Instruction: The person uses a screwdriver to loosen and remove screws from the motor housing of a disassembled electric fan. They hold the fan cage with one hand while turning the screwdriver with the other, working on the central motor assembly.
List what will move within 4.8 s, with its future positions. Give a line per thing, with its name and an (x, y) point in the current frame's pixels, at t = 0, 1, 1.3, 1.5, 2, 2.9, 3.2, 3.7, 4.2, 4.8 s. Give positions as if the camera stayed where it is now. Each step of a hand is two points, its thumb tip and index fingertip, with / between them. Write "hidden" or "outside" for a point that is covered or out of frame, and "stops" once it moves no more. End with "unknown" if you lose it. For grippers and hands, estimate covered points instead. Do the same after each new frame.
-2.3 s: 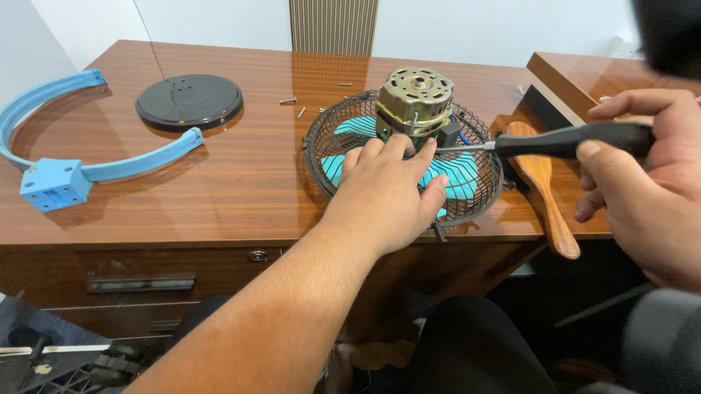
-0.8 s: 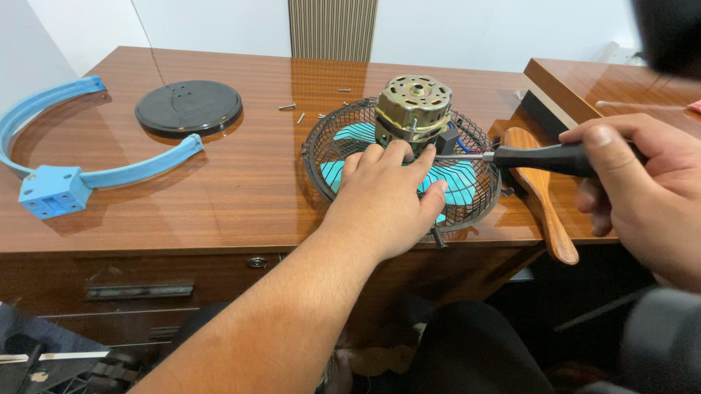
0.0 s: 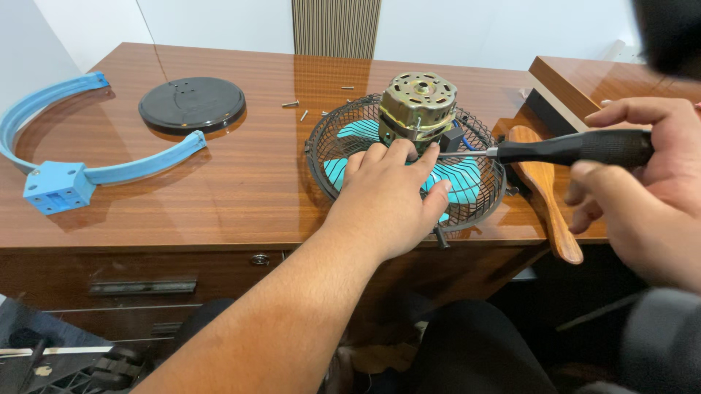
right hand: (591, 160)/(607, 115) (594, 160)/(599, 120) (594, 149)/(573, 140) (591, 162)/(607, 115) (592, 163)/(605, 118) (602, 137)/(594, 121) (595, 153)/(599, 118) (594, 149)/(576, 141) (605, 144)/(583, 136) (604, 147)/(596, 124)

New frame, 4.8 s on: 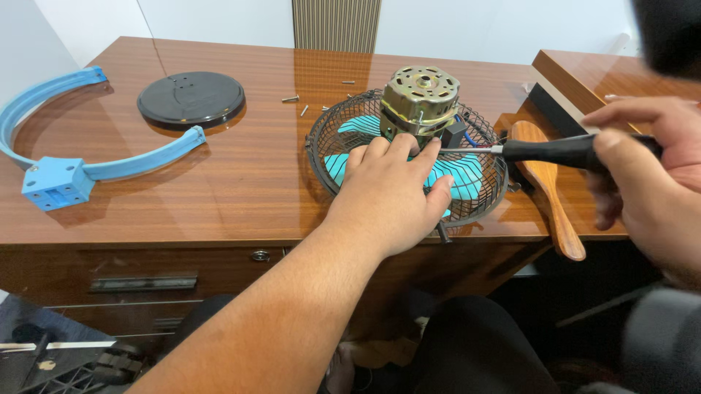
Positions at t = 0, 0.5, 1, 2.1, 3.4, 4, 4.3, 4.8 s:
right hand: (610, 142)/(602, 118) (608, 138)/(585, 136) (622, 140)/(589, 145) (611, 141)/(588, 134) (599, 149)/(607, 115) (592, 146)/(579, 133) (608, 133)/(583, 141) (590, 153)/(593, 133)

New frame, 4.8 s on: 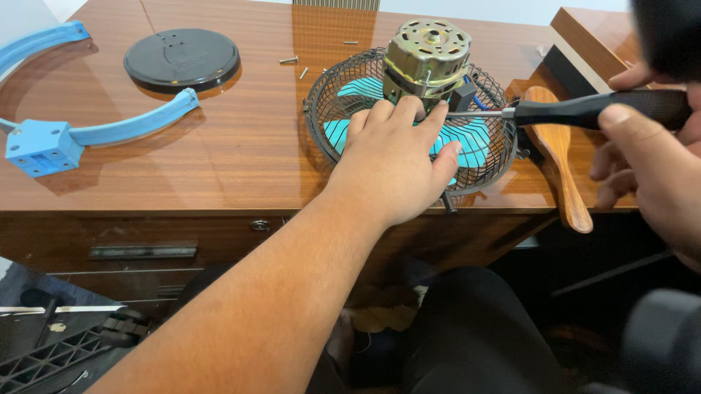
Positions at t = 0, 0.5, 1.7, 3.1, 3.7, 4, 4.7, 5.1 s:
right hand: (614, 118)/(618, 97) (622, 125)/(630, 78) (615, 124)/(622, 82) (625, 118)/(626, 79) (611, 119)/(621, 78) (640, 102)/(602, 107) (620, 111)/(621, 79) (638, 103)/(607, 99)

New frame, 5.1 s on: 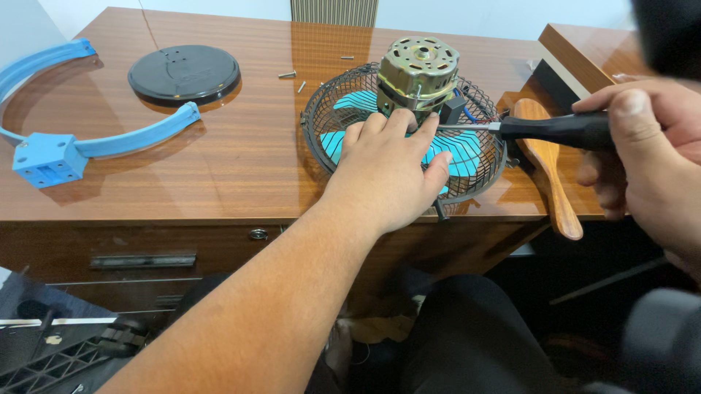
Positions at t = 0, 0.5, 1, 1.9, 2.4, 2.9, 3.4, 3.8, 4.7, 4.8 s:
right hand: (620, 115)/(592, 111) (622, 108)/(609, 101) (602, 137)/(614, 85) (605, 121)/(590, 106) (612, 115)/(589, 106) (617, 114)/(591, 106) (623, 106)/(585, 112) (596, 125)/(612, 89) (611, 118)/(595, 101) (600, 138)/(613, 88)

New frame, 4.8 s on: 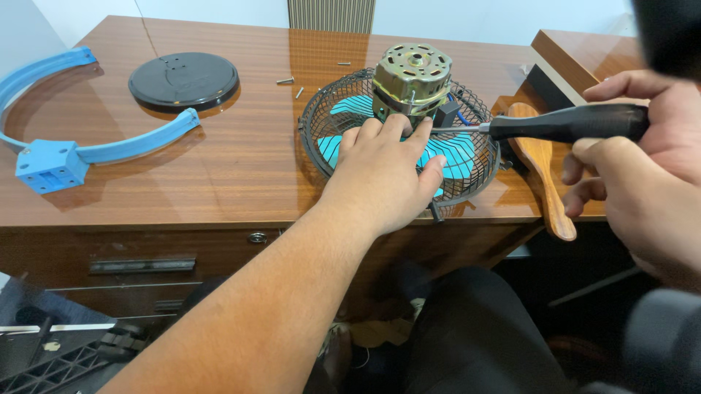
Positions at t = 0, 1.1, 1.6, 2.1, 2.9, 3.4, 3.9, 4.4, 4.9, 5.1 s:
right hand: (591, 140)/(603, 91) (598, 137)/(606, 93) (607, 110)/(571, 114) (603, 117)/(575, 122) (594, 134)/(604, 95) (595, 127)/(587, 103) (615, 115)/(575, 119) (611, 124)/(589, 117) (599, 131)/(592, 107) (594, 134)/(612, 97)

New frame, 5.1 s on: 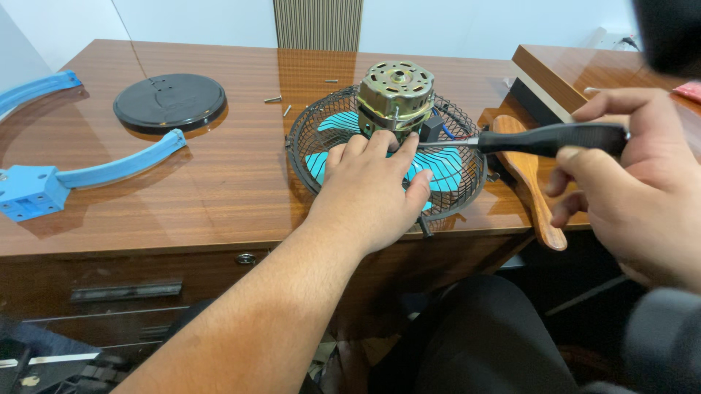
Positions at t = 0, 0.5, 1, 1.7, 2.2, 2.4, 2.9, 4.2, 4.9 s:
right hand: (570, 148)/(585, 112) (577, 153)/(586, 110) (569, 150)/(576, 112) (569, 149)/(572, 117) (571, 148)/(575, 117) (586, 131)/(550, 134) (588, 126)/(550, 134) (571, 156)/(573, 108) (588, 129)/(566, 128)

